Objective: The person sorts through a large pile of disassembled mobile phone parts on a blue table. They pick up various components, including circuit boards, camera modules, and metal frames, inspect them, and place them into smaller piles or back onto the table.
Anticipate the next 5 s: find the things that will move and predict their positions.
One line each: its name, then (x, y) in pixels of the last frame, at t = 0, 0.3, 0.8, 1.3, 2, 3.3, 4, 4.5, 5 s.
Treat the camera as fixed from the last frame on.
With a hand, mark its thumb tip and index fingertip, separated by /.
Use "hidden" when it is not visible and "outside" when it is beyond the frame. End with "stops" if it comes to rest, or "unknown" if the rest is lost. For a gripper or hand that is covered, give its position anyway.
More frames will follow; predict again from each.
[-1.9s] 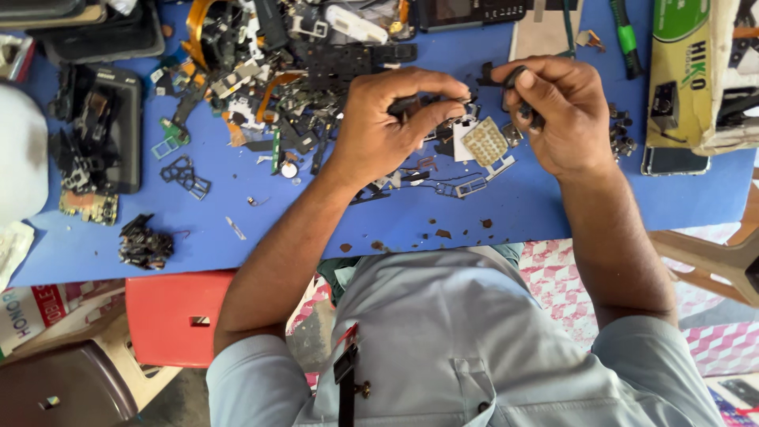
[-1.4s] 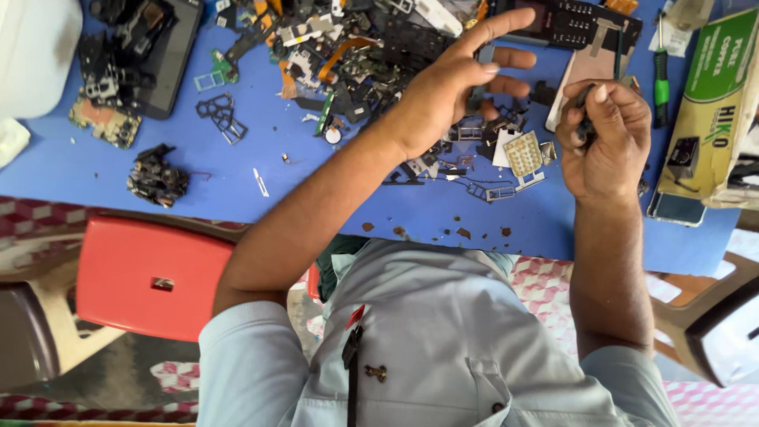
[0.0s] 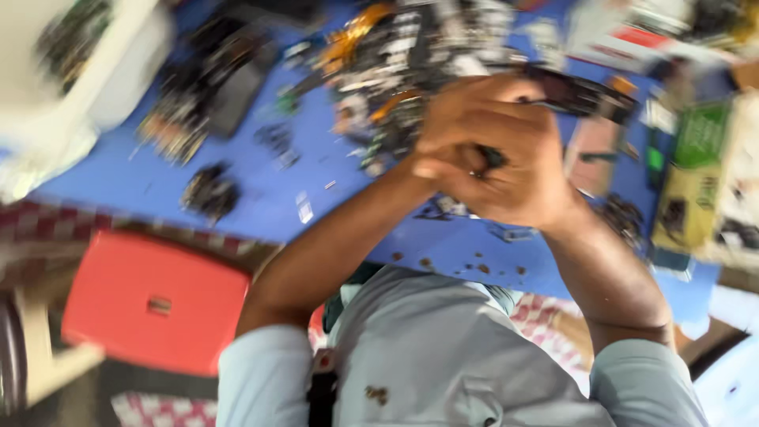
long dark circuit board: hidden (592, 138) (673, 165) outside hidden hidden hidden hidden hidden
small cream rectangular part: hidden hidden hidden hidden hidden hidden (511, 116) (533, 112) (525, 112)
left hand: (535, 119)/(540, 101) (554, 133)/(575, 137) (584, 147)/(607, 140) (555, 171)/(569, 152) (550, 172)/(572, 141) outside (482, 95)/(500, 48) (484, 71)/(493, 52) (501, 76)/(524, 39)
right hand: (431, 171)/(444, 150) (594, 158)/(590, 159) (687, 172)/(687, 195) outside (708, 232)/(725, 208) (534, 164)/(542, 157) (546, 116)/(557, 107) (582, 117)/(589, 96) (543, 128)/(550, 114)

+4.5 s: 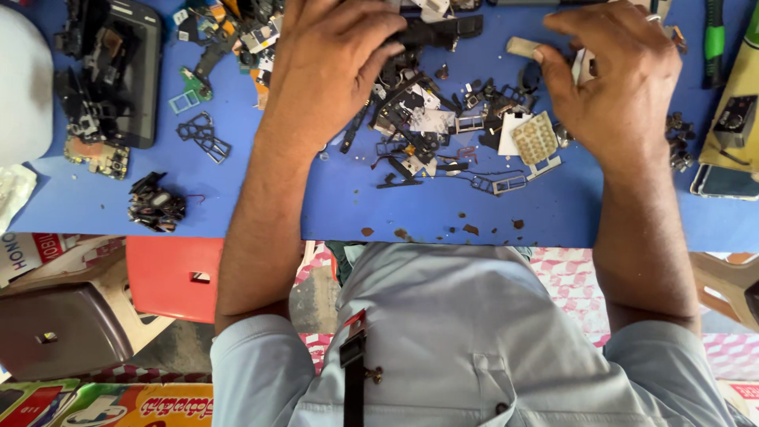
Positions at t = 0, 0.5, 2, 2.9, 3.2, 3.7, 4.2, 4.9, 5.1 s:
small oblong metal component: hidden hidden hidden hidden (563, 108) (553, 85) hidden hidden hidden
handful of small dark phone components: hidden hidden (446, 89) (416, 72) (413, 79) (409, 74) (414, 81) (399, 70) (392, 71)
thin black plastic strip: hidden hidden hidden (506, 87) (506, 87) (506, 87) (505, 94) (503, 104) (503, 106)
left hand: (393, 53)/(391, 29) (409, 57)/(408, 9) (482, 87)/(484, 66) (454, 53)/(465, 21) (456, 62)/(467, 29) (452, 66)/(455, 40) (466, 81)/(450, 64) (452, 58)/(445, 37) (445, 58)/(437, 36)
right hand: (550, 65)/(547, 37) (499, 93)/(499, 77) (631, 128)/(651, 109) (542, 118)/(545, 113) (569, 119)/(580, 113) (569, 111)/(574, 103) (491, 105)/(491, 95) (498, 98)/(502, 96) (508, 84)/(514, 76)

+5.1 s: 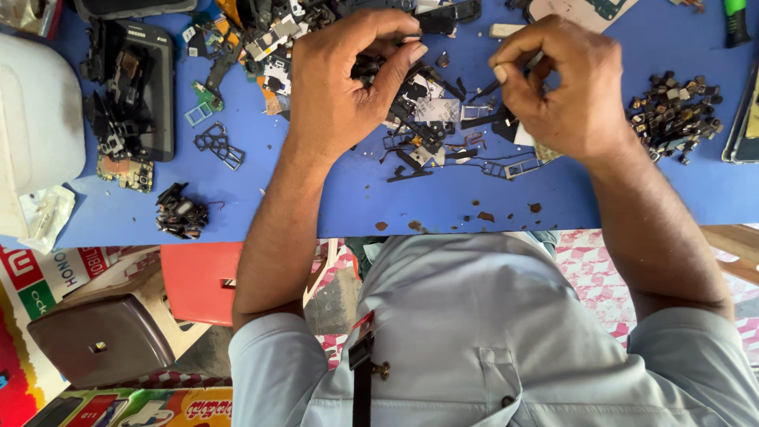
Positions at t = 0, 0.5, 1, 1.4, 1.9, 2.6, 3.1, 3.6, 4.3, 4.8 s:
handful of small dark phone components: (369, 65) (360, 62) (381, 72) (380, 75) (397, 77) (441, 102) (437, 104) (436, 103) (432, 101) (362, 82)
thin black plastic strip: (489, 88) (493, 82) (498, 75) stops
left hand: (421, 45)/(409, 24) (408, 30)/(400, 12) (421, 52)/(419, 41) (422, 56)/(423, 42) (451, 78)/(442, 46) (475, 121)/(468, 92) (477, 130)/(476, 92) (478, 127)/(483, 84) (480, 119)/(487, 85) (414, 72)/(419, 57)
right hand: (495, 65)/(499, 55) (460, 67)/(456, 57) (695, 107)/(695, 113) (757, 134)/(758, 126) (687, 112)/(705, 99) (479, 111)/(486, 88) (483, 106)/(487, 95) (496, 102)/(495, 93) (489, 103)/(498, 94) (482, 107)/(484, 92)

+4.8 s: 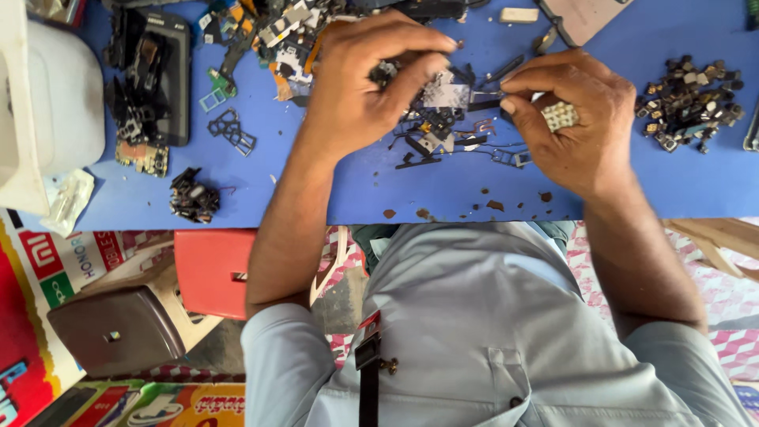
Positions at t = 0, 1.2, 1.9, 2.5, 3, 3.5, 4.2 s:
bunch of black plastic strips: hidden hidden (508, 44) (430, 118) (468, 64) (510, 47) (472, 63)
left hand: (438, 64)/(445, 49) (359, 104)/(365, 74) (361, 117)/(343, 109) (398, 114)/(391, 92) (374, 100)/(367, 69) (369, 88)/(359, 82) (400, 87)/(403, 69)
right hand: (503, 102)/(506, 87) (456, 89)/(455, 77) (536, 51)/(516, 29) (450, 113)/(438, 76) (450, 83)/(450, 60) (476, 62)/(477, 65) (456, 76)/(446, 83)

